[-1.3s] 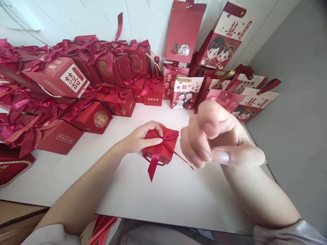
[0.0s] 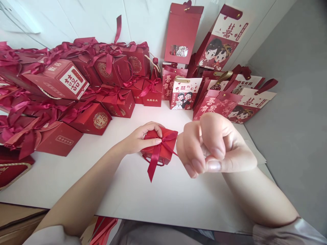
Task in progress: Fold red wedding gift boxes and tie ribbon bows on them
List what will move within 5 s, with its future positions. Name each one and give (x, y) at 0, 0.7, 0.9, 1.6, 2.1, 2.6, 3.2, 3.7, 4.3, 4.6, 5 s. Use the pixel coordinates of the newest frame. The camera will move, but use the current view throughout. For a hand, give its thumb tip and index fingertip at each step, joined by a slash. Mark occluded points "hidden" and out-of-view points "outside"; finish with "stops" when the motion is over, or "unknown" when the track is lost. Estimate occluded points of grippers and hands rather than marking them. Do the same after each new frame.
red hexagonal gift box with ribbon bow: (160, 146) (156, 139) stops
left hand: (162, 141)/(160, 138) (173, 165)/(168, 173) (172, 159)/(163, 172) (169, 159)/(160, 170) (168, 160)/(160, 171) (168, 160)/(160, 170) (165, 165)/(155, 170) (170, 165)/(158, 174) (169, 163)/(157, 173) (169, 164)/(158, 173) (166, 164)/(157, 172)
right hand: (200, 172)/(220, 156) (171, 157)/(184, 162) (167, 158)/(176, 162) (167, 155)/(172, 161) (167, 155)/(172, 163) (167, 156)/(172, 162) (167, 159)/(170, 163) stops

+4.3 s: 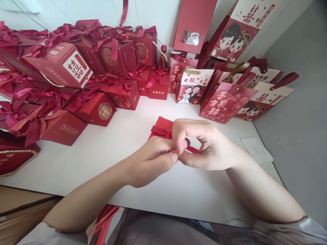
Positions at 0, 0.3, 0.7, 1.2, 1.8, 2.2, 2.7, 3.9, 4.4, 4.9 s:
left hand: (181, 156)/(167, 165) (181, 156)/(168, 165) (176, 156)/(167, 164) (180, 158)/(169, 167) (179, 155)/(169, 165) (181, 156)/(171, 167) (175, 154)/(169, 166) (182, 170)/(178, 183) (187, 175)/(178, 186) (190, 176)/(169, 180)
right hand: (177, 152)/(183, 155) (177, 153)/(183, 155) (177, 153)/(183, 155) (178, 152)/(184, 155) (178, 153)/(184, 156) (177, 153)/(184, 155) (178, 152)/(183, 154) (201, 156)/(197, 158) (193, 173)/(197, 166) (188, 166)/(191, 170)

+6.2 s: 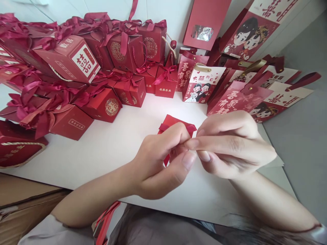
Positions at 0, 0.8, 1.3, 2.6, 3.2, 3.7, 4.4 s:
left hand: (198, 163)/(178, 164) (205, 170)/(175, 167) (205, 170)/(177, 169) (190, 156)/(184, 167) (189, 151)/(184, 164) (181, 139)/(178, 155) (189, 147)/(180, 159)
right hand: (194, 151)/(190, 147) (196, 157)/(191, 160) (196, 156)/(196, 161) (193, 150)/(198, 163) (193, 148)/(201, 162) (187, 142)/(185, 152) (186, 148)/(188, 154)

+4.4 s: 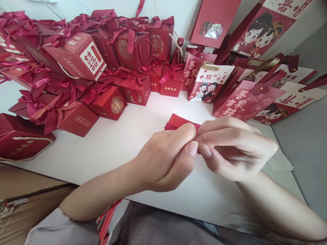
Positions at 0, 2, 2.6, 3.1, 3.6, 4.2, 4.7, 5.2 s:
red hexagonal gift box with ribbon bow: (179, 122) (179, 122) (179, 122) (179, 122) (188, 136) (190, 138) stops
left hand: (199, 146)/(188, 159) (189, 148)/(183, 157) (196, 148)/(182, 160) (174, 114)/(175, 120) (183, 133)/(173, 127) (185, 136)/(172, 135) (187, 130)/(165, 135) (183, 125)/(172, 131)

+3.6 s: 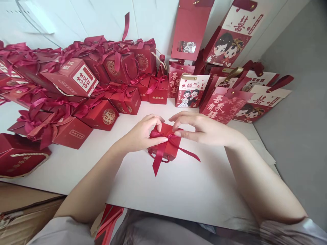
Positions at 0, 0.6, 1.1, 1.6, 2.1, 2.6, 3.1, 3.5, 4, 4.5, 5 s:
left hand: (167, 139)/(158, 135) (168, 142)/(158, 142) (170, 137)/(151, 142) (166, 132)/(157, 138) (165, 138)/(162, 138) (163, 134)/(157, 143) (161, 136)/(155, 144) (162, 141)/(159, 144) (159, 139)/(151, 147) (159, 145)/(151, 151) (158, 139)/(143, 143)
right hand: (178, 134)/(175, 133) (179, 135)/(177, 136) (175, 131)/(180, 135) (179, 136)/(182, 141) (174, 129)/(174, 135) (173, 131)/(177, 138) (171, 134)/(176, 140) (170, 136)/(171, 137) (167, 135)/(179, 142) (167, 136)/(175, 143) (167, 134)/(173, 140)

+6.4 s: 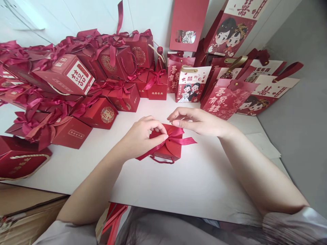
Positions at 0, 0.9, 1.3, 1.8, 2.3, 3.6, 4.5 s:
red hexagonal gift box with ribbon bow: (167, 143) (166, 140) (167, 141) (169, 132) (169, 132) (164, 134) (167, 133)
left hand: (165, 135)/(164, 136) (158, 130)/(155, 129) (164, 131)/(162, 133) (168, 130)/(166, 133) (168, 130)/(166, 133) (155, 121)/(148, 128) (154, 123)/(145, 130)
right hand: (174, 123)/(173, 126) (177, 127)/(184, 125) (165, 131)/(170, 129) (158, 147)/(159, 156) (154, 152)/(158, 158) (174, 125)/(183, 131) (179, 127)/(188, 133)

